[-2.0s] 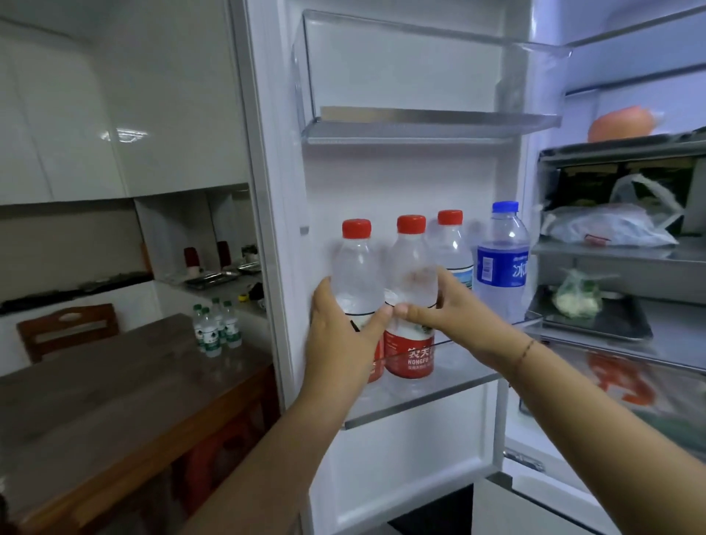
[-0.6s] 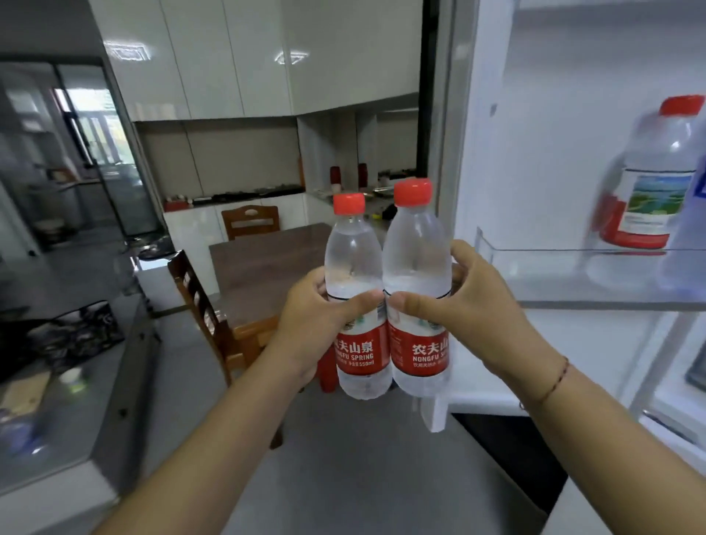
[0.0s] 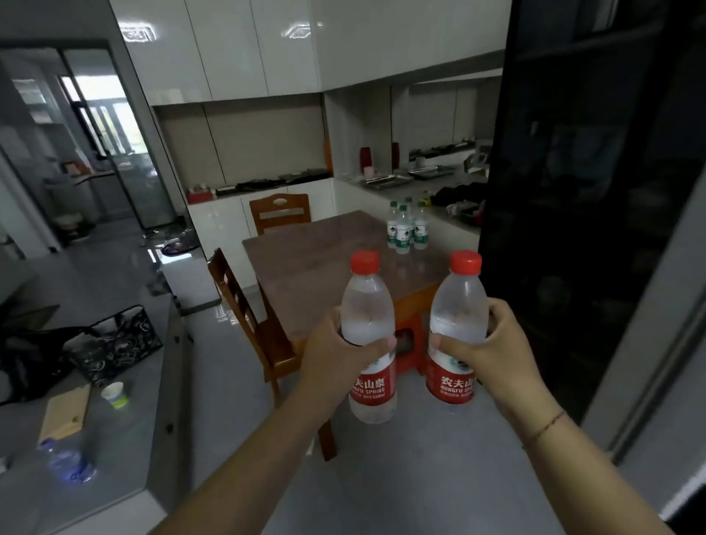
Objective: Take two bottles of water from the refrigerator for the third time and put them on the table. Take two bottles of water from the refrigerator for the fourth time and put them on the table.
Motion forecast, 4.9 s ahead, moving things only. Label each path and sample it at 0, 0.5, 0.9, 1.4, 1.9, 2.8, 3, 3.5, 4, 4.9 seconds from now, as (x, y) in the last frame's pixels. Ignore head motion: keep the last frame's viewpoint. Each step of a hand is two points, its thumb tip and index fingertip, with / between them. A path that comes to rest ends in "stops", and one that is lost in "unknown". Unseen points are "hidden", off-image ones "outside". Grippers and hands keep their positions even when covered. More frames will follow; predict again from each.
red-capped water bottle: (370, 336) (370, 279) (385, 244) (394, 232) (410, 229) (414, 234) stops
red-capped water bottle: (457, 329) (425, 272) (417, 235) (418, 221) (433, 222) (434, 231) stops
left hand: (394, 338)/(369, 311) (385, 274)/(368, 259) (397, 239)/(382, 230) (401, 229)/(391, 222) (418, 227)/(407, 220) (423, 234)/(413, 224) (424, 235)/(415, 226) (419, 232)/(410, 225) (412, 237)/(402, 224) (391, 284)/(378, 257)
right hand: (432, 338)/(464, 300) (405, 270)/(429, 249) (402, 233)/(419, 218) (408, 220)/(421, 209) (425, 220)/(435, 212) (428, 230)/(436, 220) (430, 228)/(443, 219) (436, 230)/(456, 220) (432, 235)/(458, 223) (414, 290)/(448, 268)

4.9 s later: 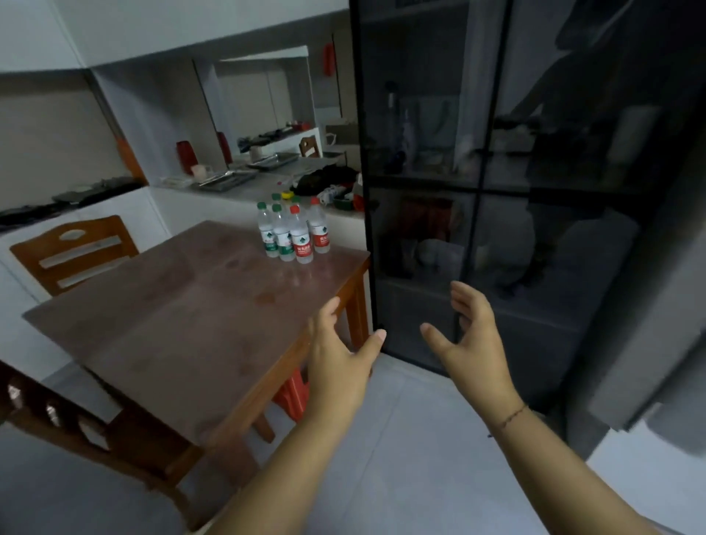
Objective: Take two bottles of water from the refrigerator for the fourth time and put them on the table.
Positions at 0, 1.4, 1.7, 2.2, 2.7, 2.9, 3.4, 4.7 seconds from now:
red-capped water bottle: hidden outside outside outside outside outside outside (536, 473)
blue-capped water bottle: hidden outside outside outside outside outside outside (631, 439)
left hand: (382, 328)/(340, 292) outside outside outside outside outside outside (614, 485)/(515, 429)
right hand: (419, 324)/(449, 280) outside outside outside outside outside outside (638, 504)/(592, 386)

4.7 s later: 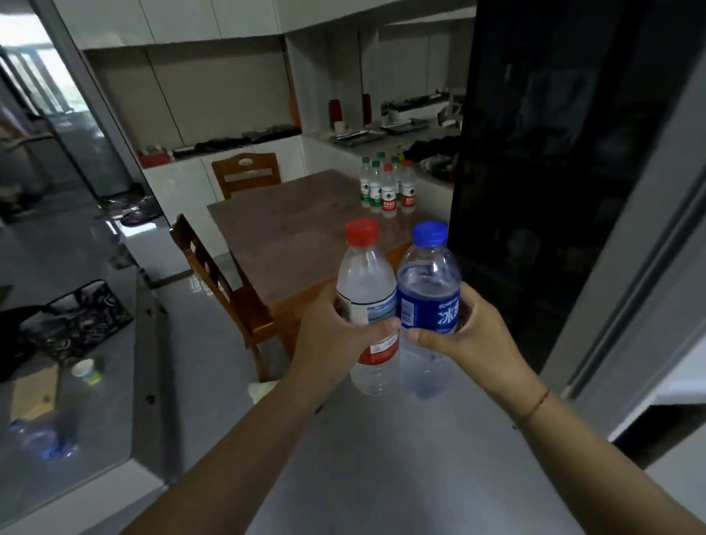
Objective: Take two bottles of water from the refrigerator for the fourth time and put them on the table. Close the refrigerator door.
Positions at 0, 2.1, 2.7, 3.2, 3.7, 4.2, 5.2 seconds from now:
red-capped water bottle: (367, 307) (401, 195) (402, 203) stops
blue-capped water bottle: (428, 309) (418, 190) stops
left hand: (399, 321)/(371, 285) (409, 188)/(402, 180) (409, 190)/(404, 184) (409, 193)/(401, 184) (403, 190)/(394, 184) (393, 189)/(385, 175) (411, 254)/(410, 235)
right hand: (406, 334)/(424, 277) (407, 190)/(416, 187) (411, 197)/(420, 187) (409, 195)/(419, 188) (417, 191)/(437, 180) (405, 184)/(432, 169) (439, 241)/(470, 231)

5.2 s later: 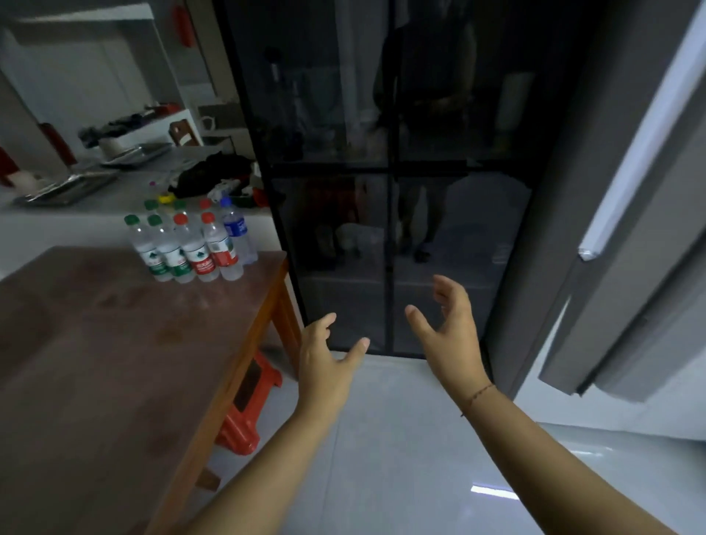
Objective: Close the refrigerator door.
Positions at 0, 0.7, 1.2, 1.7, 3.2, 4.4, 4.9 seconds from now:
left refrigerator door: (640, 243) (640, 243) outside outside outside outside outside
left hand: (364, 338)/(336, 310) (585, 273)/(556, 241) (655, 264)/(618, 247) outside outside outside outside
right hand: (408, 306)/(432, 274) (600, 344)/(683, 324) (618, 352)/outside outside outside outside outside

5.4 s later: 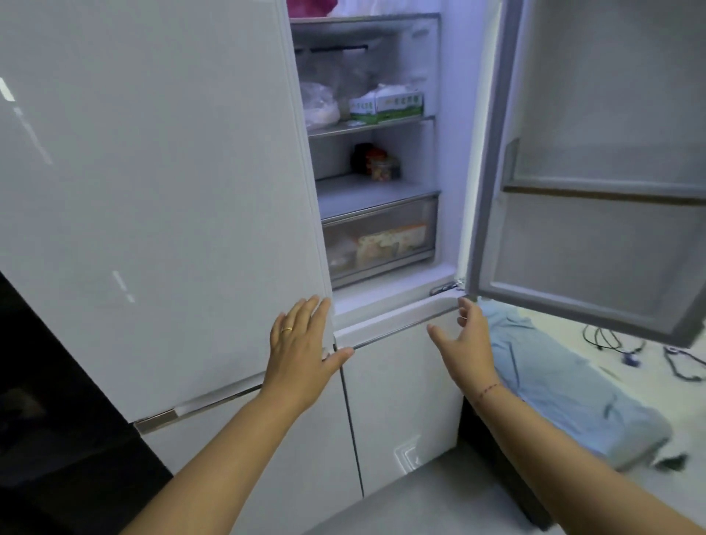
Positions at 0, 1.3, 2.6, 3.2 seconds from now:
right refrigerator door: (596, 165) (660, 93) (460, 142) (421, 122)
left hand: (351, 336)/(324, 289) outside (462, 225)/(412, 159) (337, 204)/(304, 154)
right hand: (431, 324)/(458, 298) outside (416, 262)/(471, 212) (348, 250)/(380, 198)

